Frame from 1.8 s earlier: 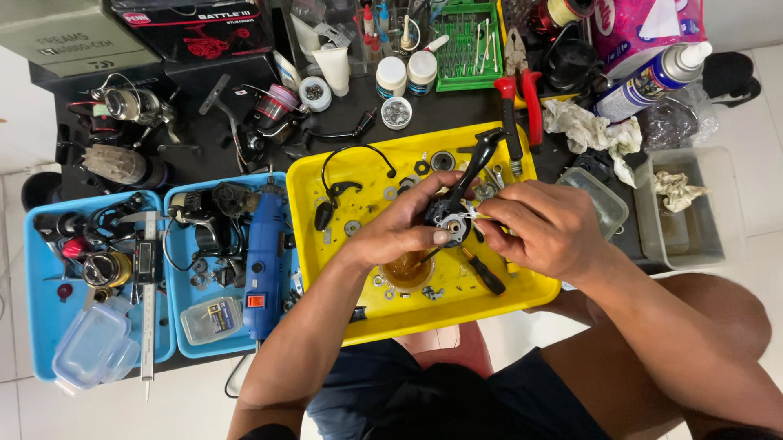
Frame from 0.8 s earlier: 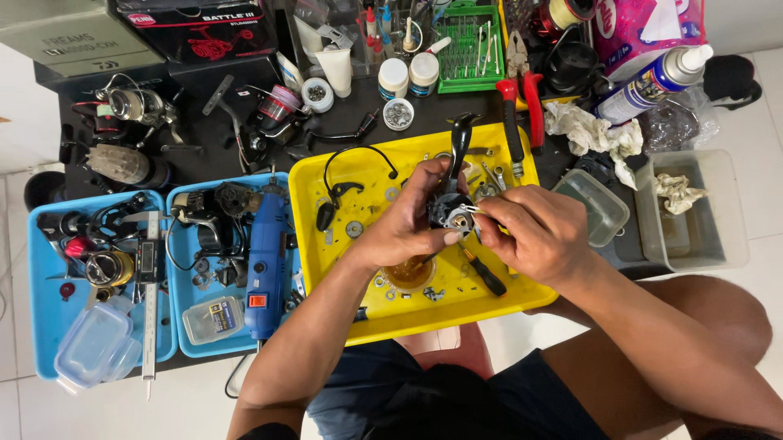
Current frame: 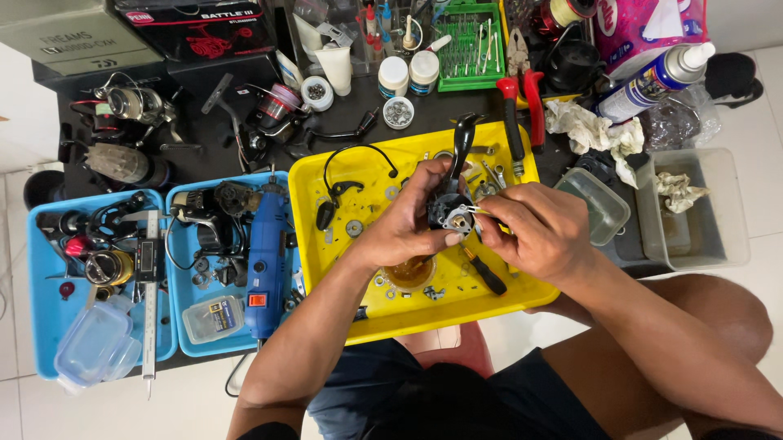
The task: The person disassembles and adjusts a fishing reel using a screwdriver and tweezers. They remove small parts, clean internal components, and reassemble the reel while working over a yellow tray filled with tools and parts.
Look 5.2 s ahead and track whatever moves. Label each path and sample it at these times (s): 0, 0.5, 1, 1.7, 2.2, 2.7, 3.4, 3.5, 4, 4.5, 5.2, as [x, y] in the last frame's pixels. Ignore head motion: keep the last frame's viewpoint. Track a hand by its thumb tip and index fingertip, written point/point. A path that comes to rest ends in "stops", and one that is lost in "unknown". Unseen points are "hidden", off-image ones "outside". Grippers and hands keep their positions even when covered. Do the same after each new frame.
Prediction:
metal tweezers: [477, 211] [477, 212] [485, 197] [491, 185] [498, 184] [497, 183] [500, 186] [503, 190] [483, 230] [493, 223] [493, 227]
left hand: [452, 237]/[456, 171] [451, 236]/[455, 171] [440, 238]/[459, 168] [435, 258]/[469, 186] [450, 254]/[475, 183] [447, 253]/[473, 183] [442, 254]/[471, 182] [437, 253]/[464, 182] [446, 259]/[465, 181] [453, 258]/[463, 178] [453, 255]/[464, 178]
right hand: [479, 220]/[483, 204] [477, 225]/[479, 204] [494, 208]/[493, 194] [497, 189]/[502, 183] [497, 192]/[505, 188] [496, 193]/[501, 186] [505, 189]/[511, 185] [506, 196]/[514, 187] [482, 239]/[484, 226] [497, 231]/[491, 222] [497, 234]/[488, 225]

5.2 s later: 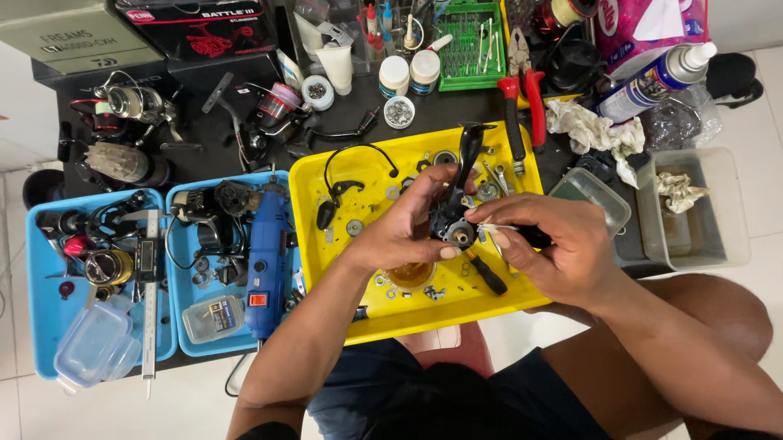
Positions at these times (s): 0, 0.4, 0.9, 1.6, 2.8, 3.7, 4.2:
metal tweezers: [493, 227] [491, 228] [479, 225] [476, 223] [477, 225] [475, 219] [476, 217]
right hand: [497, 235]/[488, 226] [490, 234]/[486, 226] [484, 232]/[476, 219] [479, 232]/[475, 216] [475, 232]/[479, 218] [475, 227]/[481, 210] [479, 226]/[481, 208]

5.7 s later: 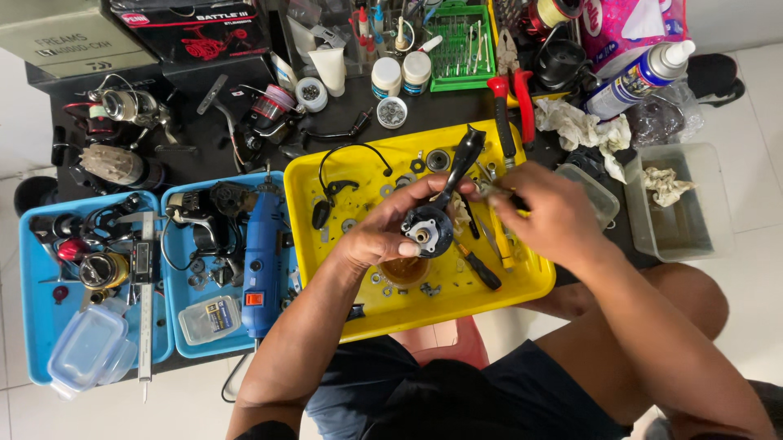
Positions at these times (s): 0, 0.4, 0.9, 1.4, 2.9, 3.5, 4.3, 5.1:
black fishing reel body: [429, 225] [427, 231] [414, 237] [415, 242] [433, 249] [437, 243] [448, 224] [452, 207]
black and orange screwdriver: [480, 268] [482, 271] [495, 253] [531, 227] [539, 240] [536, 243] [545, 241] [528, 242]
left hand: [406, 256]/[463, 191] [402, 258]/[463, 200] [383, 260]/[468, 214] [389, 252]/[471, 223] [408, 263]/[470, 217] [414, 261]/[479, 214] [444, 256]/[475, 188] [468, 242]/[460, 164]
right hand: [502, 197]/[497, 188] [473, 241]/[484, 230] [494, 273]/[485, 251] [526, 237]/[497, 214] [514, 249]/[493, 226] [515, 250]/[487, 235] [528, 247]/[501, 229] [506, 244]/[488, 223]

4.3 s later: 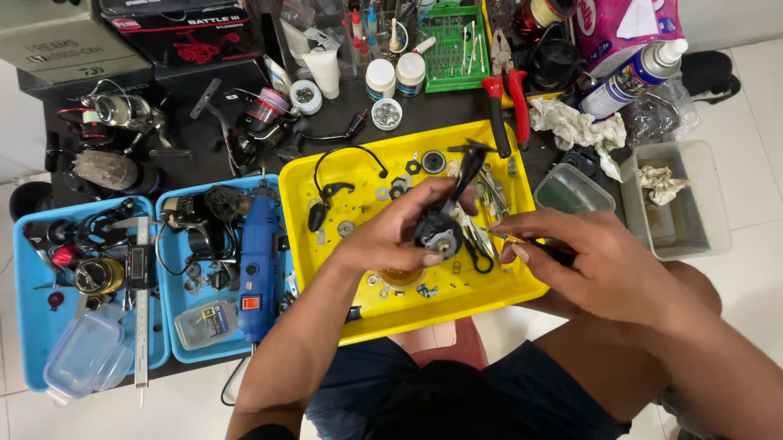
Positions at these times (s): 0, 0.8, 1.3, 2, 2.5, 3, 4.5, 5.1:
black fishing reel body: [440, 227] [445, 210] [447, 210] [450, 208] [447, 208] [444, 201] [425, 191] [418, 183]
black and orange screwdriver: [536, 244] [519, 246] [517, 245] [519, 238] [516, 229] [514, 227] [513, 202] [497, 184]
left hand: [437, 259]/[467, 191] [462, 245]/[452, 167] [457, 244]/[457, 168] [457, 241]/[454, 171] [454, 229]/[453, 169] [450, 227]/[445, 164] [446, 214]/[422, 148] [441, 206]/[413, 139]
right hand: [520, 249]/[494, 232] [499, 246]/[481, 225] [505, 243]/[482, 225] [494, 255]/[496, 220] [495, 243]/[486, 215] [494, 253]/[502, 208] [511, 214]/[531, 185] [524, 174]/[538, 184]

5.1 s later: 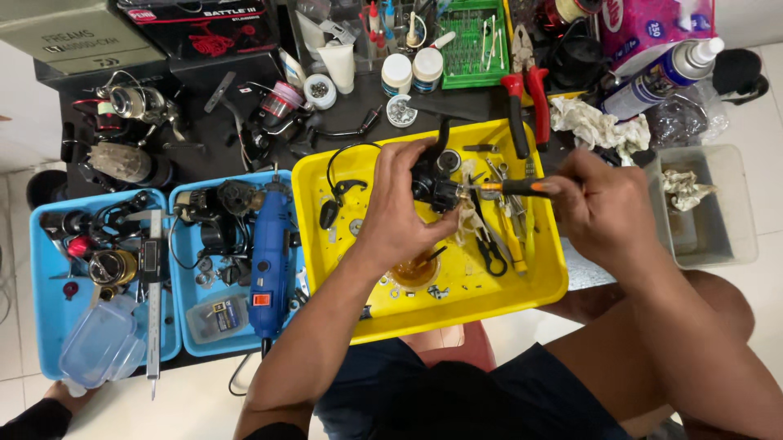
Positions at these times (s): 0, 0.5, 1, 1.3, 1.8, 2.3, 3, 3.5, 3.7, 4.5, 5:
black fishing reel body: [436, 185] [426, 178] [423, 174] [425, 177] [424, 176] [424, 177] [418, 173] [412, 176] stops
black and orange screwdriver: [516, 187] [512, 177] [505, 188] [505, 188] [510, 187] [503, 186] [593, 128] [489, 260] [485, 283] [487, 293] [499, 276]
left hand: [458, 208]/[431, 140] [452, 201]/[421, 139] [446, 203]/[415, 133] [448, 203]/[415, 135] [449, 203]/[417, 134] [448, 204]/[416, 133] [435, 196]/[406, 133] [418, 201]/[411, 129] [414, 202]/[413, 132] [412, 202]/[412, 130] [412, 197]/[412, 125]
right hand: [546, 179]/[559, 188] [545, 181]/[543, 159] [529, 192]/[539, 193] [524, 192]/[541, 192] [526, 198]/[537, 165] [529, 183]/[535, 200] [609, 140]/[569, 133] [484, 268]/[473, 259] [490, 285]/[485, 273] [490, 288]/[490, 287] [498, 277]/[496, 269]

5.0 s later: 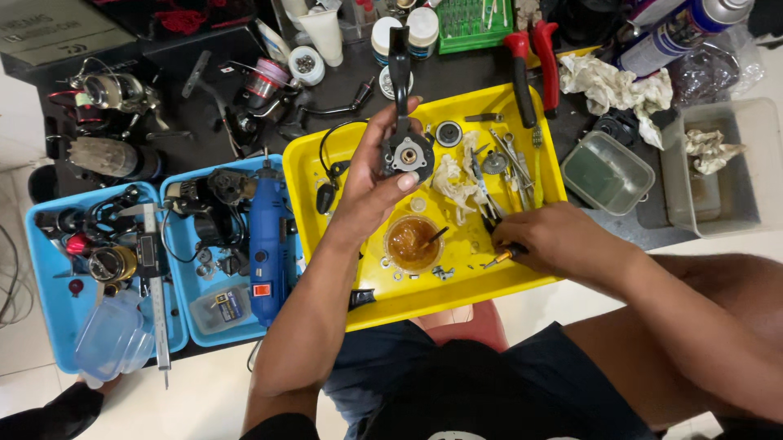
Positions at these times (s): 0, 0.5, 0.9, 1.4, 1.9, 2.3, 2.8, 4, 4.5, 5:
black fishing reel body: [406, 152] [425, 177] [430, 186] [430, 184] [433, 185] [434, 185] [450, 189] stops
black and orange screwdriver: [509, 253] [511, 254] [511, 253] [505, 261] [497, 269] [499, 266] [544, 232] [534, 207] [532, 207] [535, 201]
left hand: [411, 178]/[408, 96] [435, 216]/[426, 116] [441, 231]/[433, 126] [441, 226]/[432, 125] [444, 226]/[436, 125] [447, 228]/[437, 128] [463, 224]/[444, 131] [469, 224]/[444, 133] stops
right hand: [508, 254]/[506, 246] [513, 258]/[507, 246] [513, 258]/[507, 247] [509, 266]/[505, 254] [494, 270]/[497, 263] [496, 266]/[496, 258] [498, 223]/[496, 208] [493, 222]/[493, 208] [493, 223]/[493, 210] [497, 219]/[497, 207]

